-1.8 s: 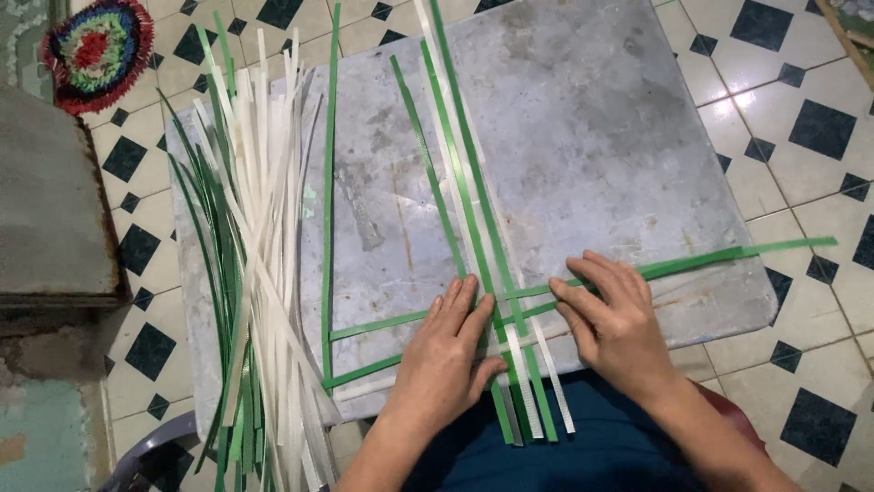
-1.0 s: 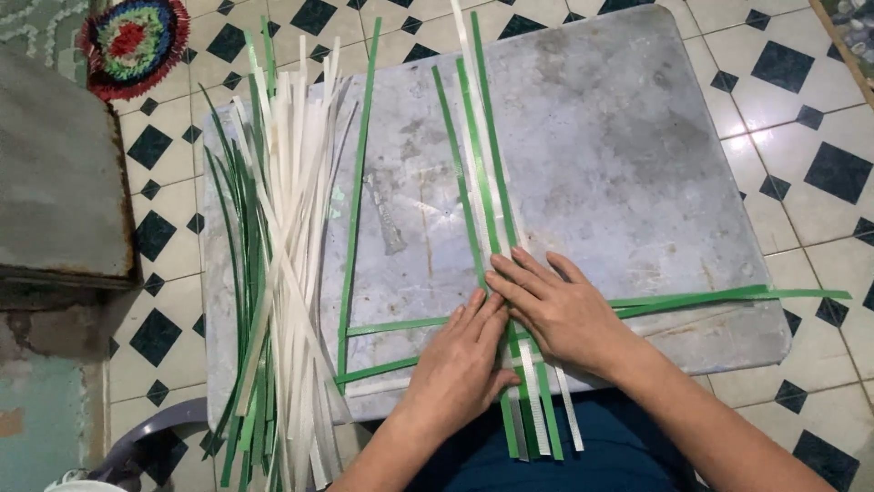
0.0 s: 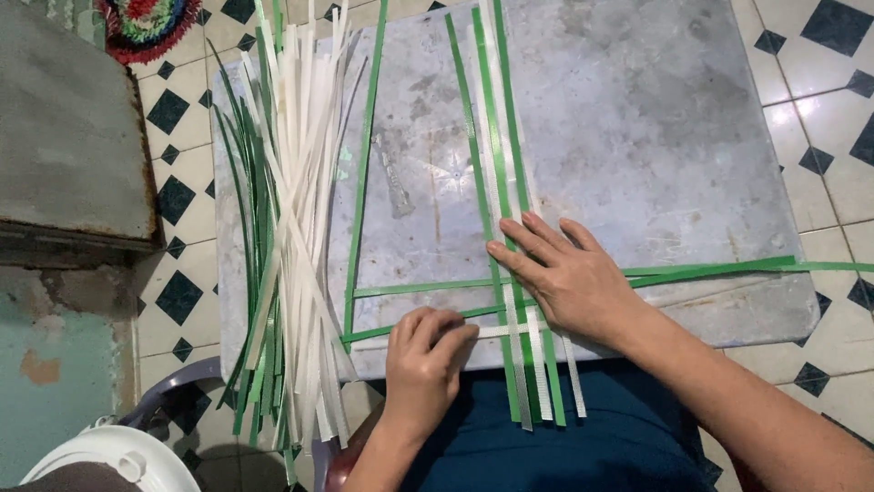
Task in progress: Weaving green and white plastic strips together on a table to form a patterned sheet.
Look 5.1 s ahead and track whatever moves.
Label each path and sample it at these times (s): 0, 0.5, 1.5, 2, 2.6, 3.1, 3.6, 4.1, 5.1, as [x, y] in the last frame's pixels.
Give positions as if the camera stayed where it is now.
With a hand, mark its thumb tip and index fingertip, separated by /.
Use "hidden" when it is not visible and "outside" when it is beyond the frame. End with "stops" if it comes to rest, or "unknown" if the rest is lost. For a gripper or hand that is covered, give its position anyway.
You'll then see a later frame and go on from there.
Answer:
green plastic strip: [486, 216] [486, 216] [486, 216] [486, 216] [475, 213] [476, 209] [469, 196] [472, 198] [473, 173]
left hand: [469, 336]/[470, 327] [464, 331]/[466, 326] [469, 313]/[470, 299] unknown
right hand: [520, 277]/[490, 245] [521, 277]/[487, 244] [522, 275]/[488, 242] [519, 248]/[502, 225] [477, 224]/[499, 227] [463, 202]/[478, 214] [451, 209]/[484, 214] [468, 212]/[493, 219] [468, 185]/[492, 192]

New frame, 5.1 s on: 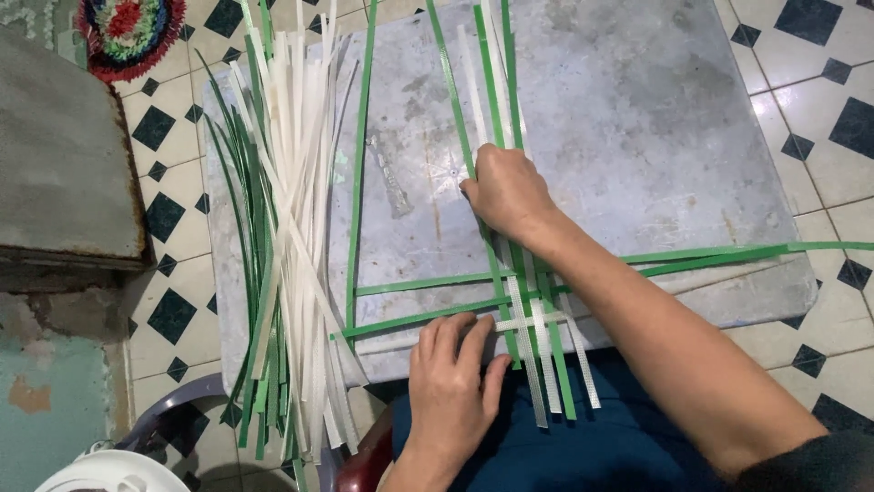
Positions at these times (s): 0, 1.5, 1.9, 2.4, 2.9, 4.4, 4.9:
green plastic strip: [471, 171] [470, 157] [524, 80] [617, 166] [597, 201] [593, 209] [593, 209]
left hand: [505, 354]/[491, 318] [507, 355]/[494, 345] [524, 374]/[505, 372] [545, 403]/[532, 416] [545, 405]/[538, 418] [540, 411]/[534, 420] [537, 409]/[534, 420]
right hand: [466, 183]/[491, 189] [469, 173]/[488, 177] [515, 61]/[534, 65] [594, 151]/[595, 146] [585, 203]/[596, 192] [541, 289]/[541, 283] [529, 305]/[525, 296]

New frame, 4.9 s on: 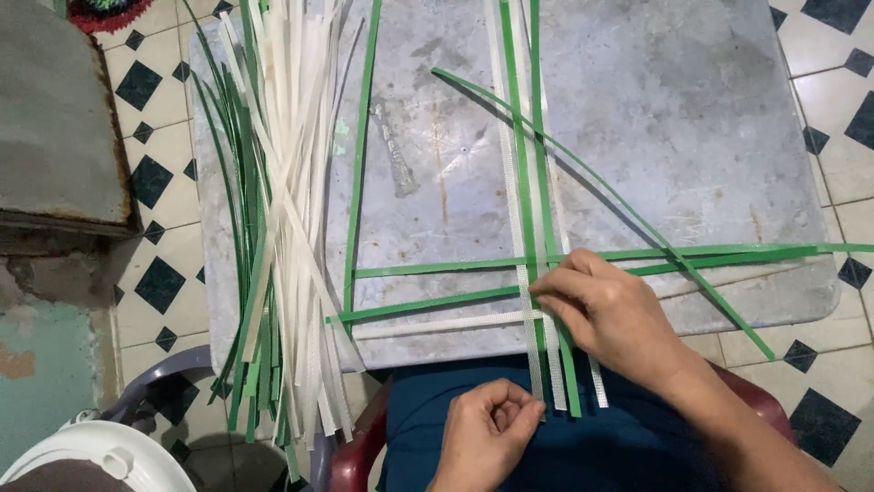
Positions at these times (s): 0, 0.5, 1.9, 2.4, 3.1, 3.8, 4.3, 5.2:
green plastic strip: [619, 200] [619, 200] [672, 209] [591, 132] [326, 210] [372, 208] stops
left hand: [541, 407]/[536, 418] [539, 401]/[529, 407] [591, 322]/[552, 211] [487, 241]/[449, 199] [336, 218]/[300, 184] [547, 320]/[523, 240] [546, 318]/[519, 239] [545, 323]/[513, 243]
right hand: [540, 301]/[535, 290] [560, 287]/[562, 276] [670, 213]/[659, 199] [551, 143]/[532, 136] [613, 260]/[605, 227] [572, 296]/[558, 242] [558, 295]/[538, 234] [536, 303]/[509, 246]

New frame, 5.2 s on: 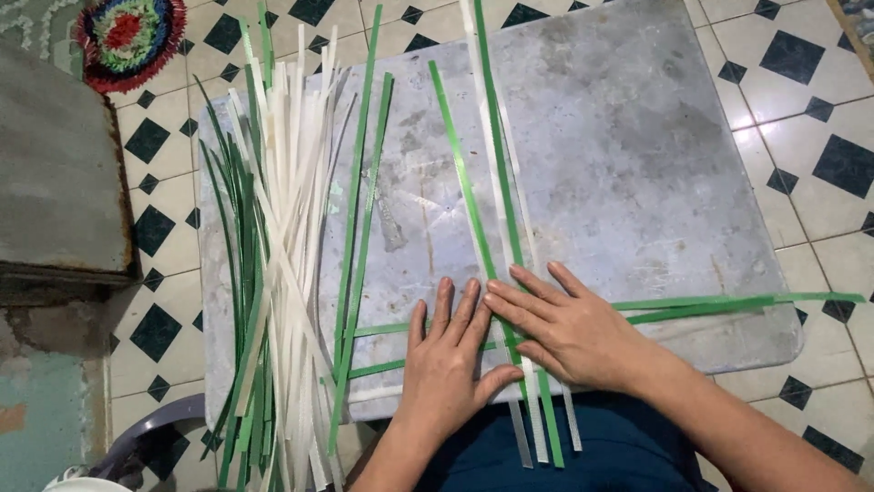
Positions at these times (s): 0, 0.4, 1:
left hand: [524, 369]/[491, 293] [524, 368]/[495, 291] [540, 378]/[508, 289]
right hand: [515, 349]/[487, 296] [547, 310]/[521, 263] [541, 324]/[522, 263]

